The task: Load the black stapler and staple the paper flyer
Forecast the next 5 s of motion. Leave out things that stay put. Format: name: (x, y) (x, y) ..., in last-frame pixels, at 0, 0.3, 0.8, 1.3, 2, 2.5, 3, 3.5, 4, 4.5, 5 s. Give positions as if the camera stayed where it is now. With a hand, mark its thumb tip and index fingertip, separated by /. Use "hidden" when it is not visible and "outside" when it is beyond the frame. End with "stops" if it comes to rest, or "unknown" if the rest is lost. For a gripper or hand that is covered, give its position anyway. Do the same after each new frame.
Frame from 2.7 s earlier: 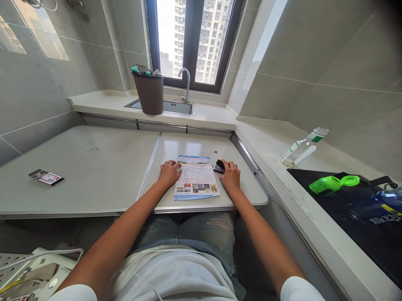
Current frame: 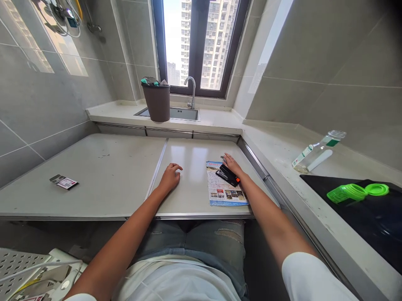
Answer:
black stapler: (228, 176) (213, 173) (179, 174) (175, 175) (175, 175) (175, 175) (175, 175) (173, 173) (201, 171) stops
paper flyer: (226, 184) (210, 181) (174, 185) (172, 186) (172, 186) (172, 186) (172, 186) (172, 186) (199, 184) (204, 185) (203, 185)
left hand: (177, 173)/(182, 170) (149, 169)/(153, 166) (148, 170)/(151, 167) (148, 171)/(152, 168) (148, 170)/(151, 167) (147, 170)/(151, 167) (147, 170)/(151, 167) (147, 170)/(151, 167) (147, 171)/(151, 168) (188, 178)/(190, 174) (188, 182)/(190, 176)
right hand: (224, 162)/(222, 157) (210, 162)/(208, 156) (176, 163)/(174, 155) (183, 156)/(182, 154) (241, 169)/(240, 171) (241, 168)/(240, 171) (241, 169)/(239, 171) (169, 172)/(171, 166) (198, 176)/(199, 166) (204, 177)/(203, 171) (202, 177)/(201, 168)

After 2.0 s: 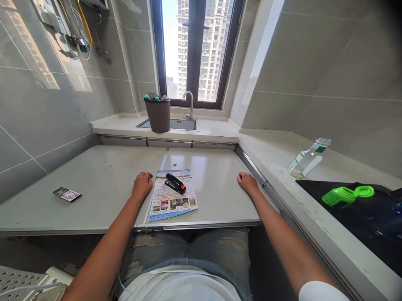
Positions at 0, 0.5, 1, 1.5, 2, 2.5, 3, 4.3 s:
black stapler: (175, 184) (175, 184) (175, 184) (174, 182) (201, 180) stops
paper flyer: (173, 195) (173, 195) (173, 195) (173, 195) (200, 192) (204, 193) stops
left hand: (149, 180)/(152, 177) (149, 180)/(152, 177) (148, 180)/(151, 177) (148, 180)/(152, 177) (148, 180)/(152, 177) (188, 187)/(190, 182) (189, 190)/(190, 185) (189, 190)/(191, 184)
right hand: (239, 176)/(238, 178) (239, 176)/(239, 179) (239, 176)/(238, 178) (170, 181)/(172, 175) (199, 184)/(199, 175) (204, 185)/(203, 179) (203, 185)/(201, 176) (208, 180)/(206, 176)

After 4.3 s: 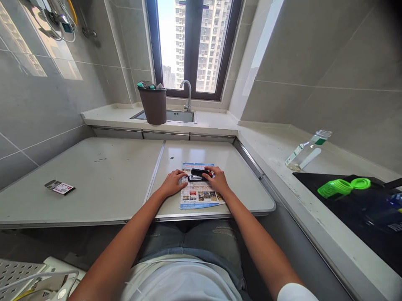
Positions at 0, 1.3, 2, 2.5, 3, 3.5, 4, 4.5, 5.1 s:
small staple strip: (171, 158) (171, 158) (171, 158) (171, 158) (171, 158) (171, 158) (171, 158) (171, 158) (179, 162)
left hand: (187, 183)/(189, 177) (181, 168)/(186, 170) (180, 175)/(184, 172) (179, 170)/(180, 169) (187, 182)/(187, 180) (188, 182)/(185, 178) (183, 172)/(183, 173) (179, 166)/(179, 172) unknown
right hand: (205, 173)/(204, 169) (207, 175)/(201, 172) (202, 180)/(195, 181) (207, 173)/(208, 168) (203, 175)/(204, 169) (186, 184)/(180, 181) (223, 160)/(223, 160) (226, 163)/(225, 159) (225, 164)/(226, 162)

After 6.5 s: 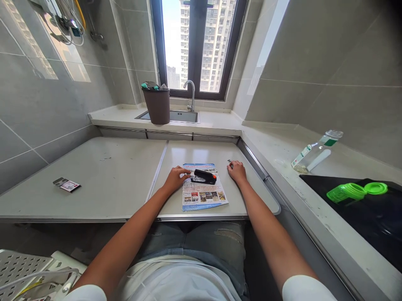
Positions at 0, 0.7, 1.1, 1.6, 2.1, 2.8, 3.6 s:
black stapler: (204, 177) (204, 177) (204, 177) (202, 176) (198, 182) (229, 174) (223, 176)
left hand: (189, 176)/(191, 173) (191, 177)/(193, 176) (185, 177)/(187, 174) (186, 178)/(186, 175) (191, 185)/(191, 178) (190, 179)/(189, 172) (190, 180)/(190, 172)
right hand: (228, 166)/(228, 166) (228, 166)/(228, 166) (229, 165)/(228, 165) (203, 180)/(201, 173) (200, 184)/(197, 177) (230, 176)/(226, 168) (228, 177)/(218, 171)

